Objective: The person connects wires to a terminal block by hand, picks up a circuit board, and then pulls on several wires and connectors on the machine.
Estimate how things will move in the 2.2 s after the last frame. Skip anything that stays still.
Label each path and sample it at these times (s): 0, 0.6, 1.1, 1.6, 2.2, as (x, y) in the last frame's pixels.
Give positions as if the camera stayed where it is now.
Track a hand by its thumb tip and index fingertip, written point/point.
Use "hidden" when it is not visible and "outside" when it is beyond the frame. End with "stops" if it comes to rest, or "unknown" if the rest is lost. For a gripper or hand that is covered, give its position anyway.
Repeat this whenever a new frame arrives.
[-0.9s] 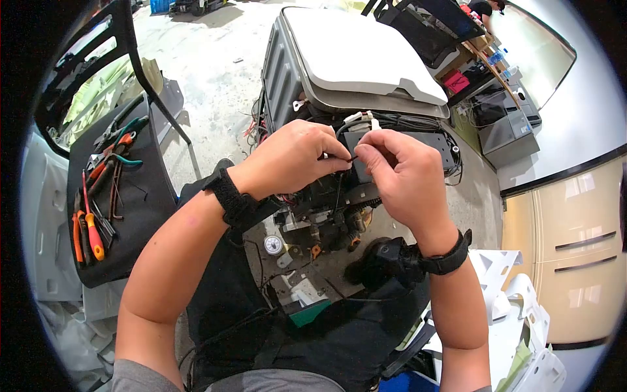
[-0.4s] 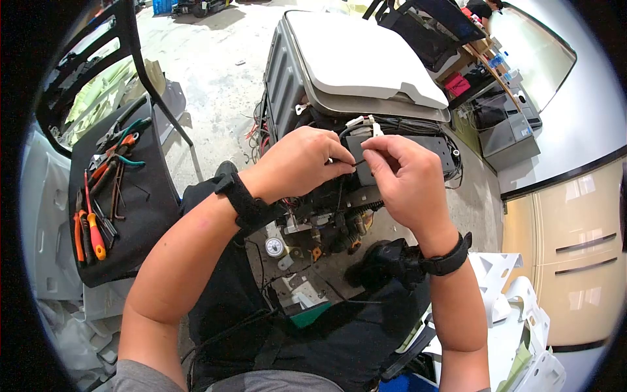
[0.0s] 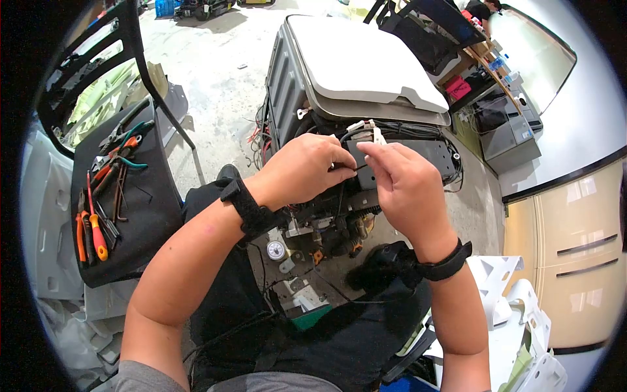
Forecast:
thin dark hex key: (357, 169) (306, 109) (301, 166) (295, 174) (220, 206)
left hand: (349, 174)/(350, 165) (307, 121)/(308, 125) (303, 162)/(302, 175) (295, 159)/(304, 169) (211, 199)/(227, 198)
right hand: (379, 164)/(368, 149) (407, 176)/(406, 163) (340, 217)/(336, 202) (345, 231)/(342, 220) (247, 253)/(238, 244)

